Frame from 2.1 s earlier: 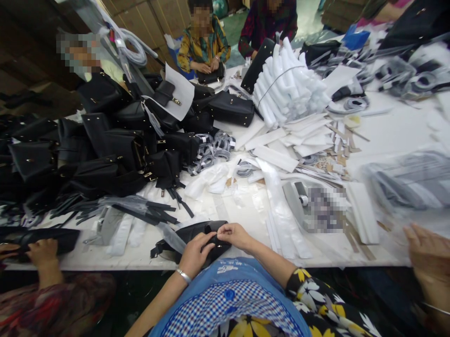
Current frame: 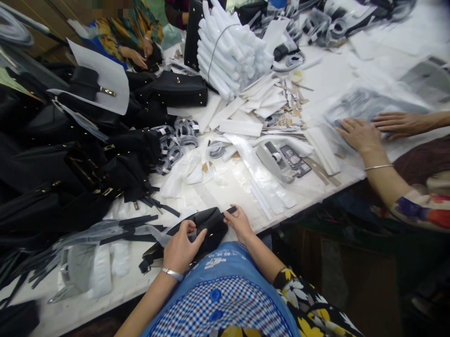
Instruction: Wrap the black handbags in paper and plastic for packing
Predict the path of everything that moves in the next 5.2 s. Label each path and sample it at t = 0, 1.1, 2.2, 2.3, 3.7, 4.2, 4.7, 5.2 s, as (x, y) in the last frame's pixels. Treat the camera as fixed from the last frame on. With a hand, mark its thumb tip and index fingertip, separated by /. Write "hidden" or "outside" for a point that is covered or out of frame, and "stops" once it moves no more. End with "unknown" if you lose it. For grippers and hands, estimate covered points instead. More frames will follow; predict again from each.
black handbag: (197, 232) (197, 230) (196, 233) (195, 233) (181, 252) (176, 256) stops
black strap in clear plastic sleeve: (160, 236) (164, 235) (163, 240) (162, 241) (149, 245) (134, 262) (66, 311) outside
left hand: (204, 230)/(196, 226) (206, 236)/(207, 232) (209, 239)/(207, 231) (209, 240)/(206, 231) (128, 253)/(141, 254) (116, 251)/(123, 241) outside outside
right hand: (225, 211)/(229, 208) (206, 234)/(210, 232) (206, 237)/(211, 237) (206, 237)/(211, 237) (157, 257)/(165, 245) (131, 269)/(151, 265) (103, 281)/(126, 266) (135, 286)/(162, 266)

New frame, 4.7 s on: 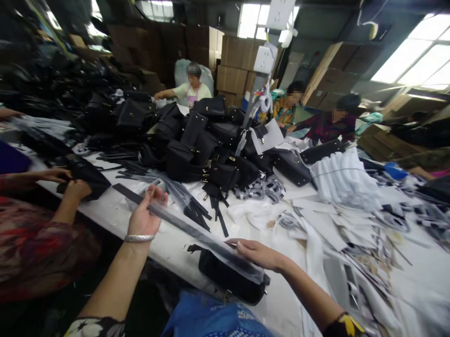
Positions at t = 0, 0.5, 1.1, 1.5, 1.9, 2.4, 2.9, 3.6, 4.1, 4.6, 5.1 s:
black handbag: (231, 275) (231, 275) (231, 275) (226, 266) (220, 263) (220, 265) (221, 260) (226, 268) (233, 269) stops
black strap in clear plastic sleeve: (197, 235) (193, 224) (182, 214) (242, 217) (218, 244) (216, 244) (219, 237) (215, 231) (242, 231) (251, 231) (247, 235)
left hand: (150, 195)/(154, 188) (134, 178)/(154, 173) (168, 204)/(194, 194) (190, 255)/(186, 243) (187, 247)/(186, 234) (202, 238)/(205, 227) (200, 231)/(206, 222) (224, 239)/(226, 236) (232, 242)/(232, 242) (229, 240)/(231, 233) (231, 239)/(232, 235)
right hand: (234, 244)/(226, 245) (251, 271)/(257, 275) (197, 226)/(199, 231) (238, 212)/(249, 225) (217, 238)/(228, 250) (219, 242)/(227, 255) (224, 233)/(225, 243) (211, 233)/(211, 218) (266, 205)/(256, 206) (260, 222)/(257, 223) (253, 231)/(250, 228)

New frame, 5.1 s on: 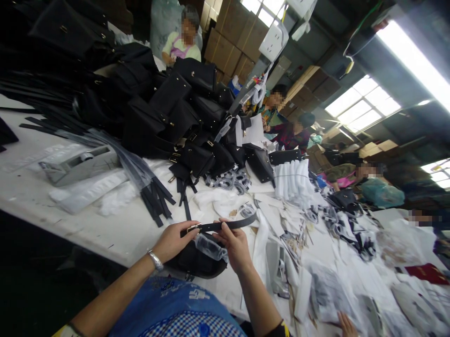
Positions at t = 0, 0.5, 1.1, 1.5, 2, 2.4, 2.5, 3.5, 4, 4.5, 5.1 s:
black handbag: (197, 256) (195, 261) (195, 260) (194, 259) (194, 261) (194, 262) (193, 263) (183, 266) (193, 258) stops
black strap in clear plastic sleeve: (217, 227) (214, 227) (219, 208) (213, 217) (202, 229) (203, 250) (202, 252) (176, 206) (212, 222) (212, 221) (211, 233)
left hand: (199, 230)/(200, 225) (200, 231)/(202, 227) (197, 231)/(198, 224) (190, 236)/(189, 223) (190, 236)/(189, 227) (189, 238)/(192, 227) (187, 237)/(191, 227) (141, 202)/(148, 183) (187, 232)/(191, 225) (191, 233)/(192, 226) (183, 232)/(184, 224)
right hand: (225, 224)/(221, 220) (212, 226)/(208, 223) (235, 207)/(233, 197) (238, 194)/(227, 201) (209, 222)/(214, 230) (191, 244)/(186, 224) (191, 243)/(185, 222) (196, 221)/(192, 213) (235, 189)/(223, 192) (239, 196)/(231, 197) (221, 209)/(220, 218)

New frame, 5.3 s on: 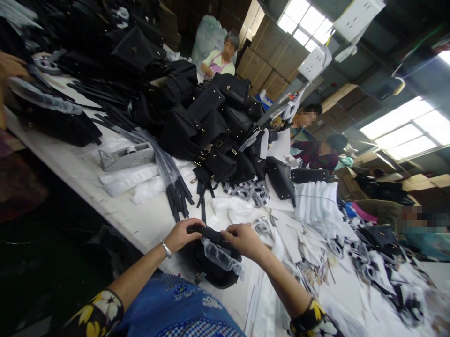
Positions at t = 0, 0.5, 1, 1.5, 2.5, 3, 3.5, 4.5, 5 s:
black handbag: (211, 260) (210, 261) (210, 261) (209, 260) (211, 256) (218, 259) (229, 260) (229, 261) (232, 265)
black strap in clear plastic sleeve: (220, 249) (220, 256) (218, 261) (215, 262) (202, 232) (217, 239) (228, 247) (240, 247) (242, 250)
left hand: (203, 234)/(204, 227) (204, 237)/(204, 228) (205, 239)/(206, 230) (204, 238)/(206, 230) (151, 229)/(147, 228) (208, 234)/(208, 228) (210, 236)/(214, 229) (217, 241)/(216, 232) (216, 236)/(218, 232)
right hand: (224, 232)/(227, 242) (214, 232)/(219, 243) (208, 233)/(210, 244) (204, 231)/(207, 241) (214, 235)/(213, 231) (208, 247)/(216, 216) (226, 244)/(220, 247) (222, 241)/(214, 243) (227, 245)/(220, 247)

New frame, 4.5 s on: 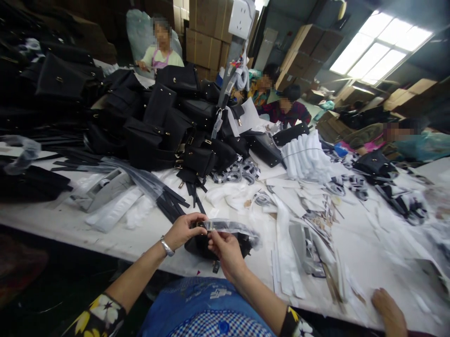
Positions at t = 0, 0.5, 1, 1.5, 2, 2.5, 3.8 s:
black strap in clear plastic sleeve: (232, 227) (235, 229) (239, 232) (242, 235) (240, 239) (238, 214) (241, 222)
left hand: (208, 231)/(208, 223) (205, 227)/(210, 222) (210, 235)/(214, 228) (216, 234)/(219, 226) (208, 228)/(206, 229) (199, 220)/(201, 220) (210, 229)/(210, 226)
right hand: (212, 229)/(208, 234) (216, 231)/(213, 235) (221, 234)/(215, 240) (216, 238)/(213, 242) (196, 238)/(194, 238) (211, 224)/(210, 227) (198, 247)/(202, 243)

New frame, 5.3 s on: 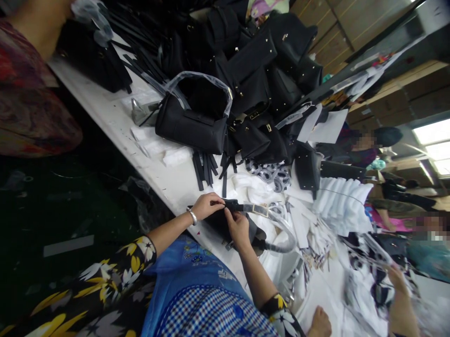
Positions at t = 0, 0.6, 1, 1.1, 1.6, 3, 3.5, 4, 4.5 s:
black handbag: (231, 227) (234, 229) (232, 230) (232, 231) (231, 231) (236, 234) (259, 255) (250, 248) (250, 248)
black strap in clear plastic sleeve: (273, 217) (280, 221) (278, 220) (277, 221) (277, 227) (257, 224) (289, 268) (285, 272) (285, 272)
right hand: (227, 209)/(224, 217) (232, 210)/(227, 214) (229, 212)/(226, 219) (228, 213)/(225, 219) (225, 217)/(222, 225) (274, 230)/(271, 225) unknown

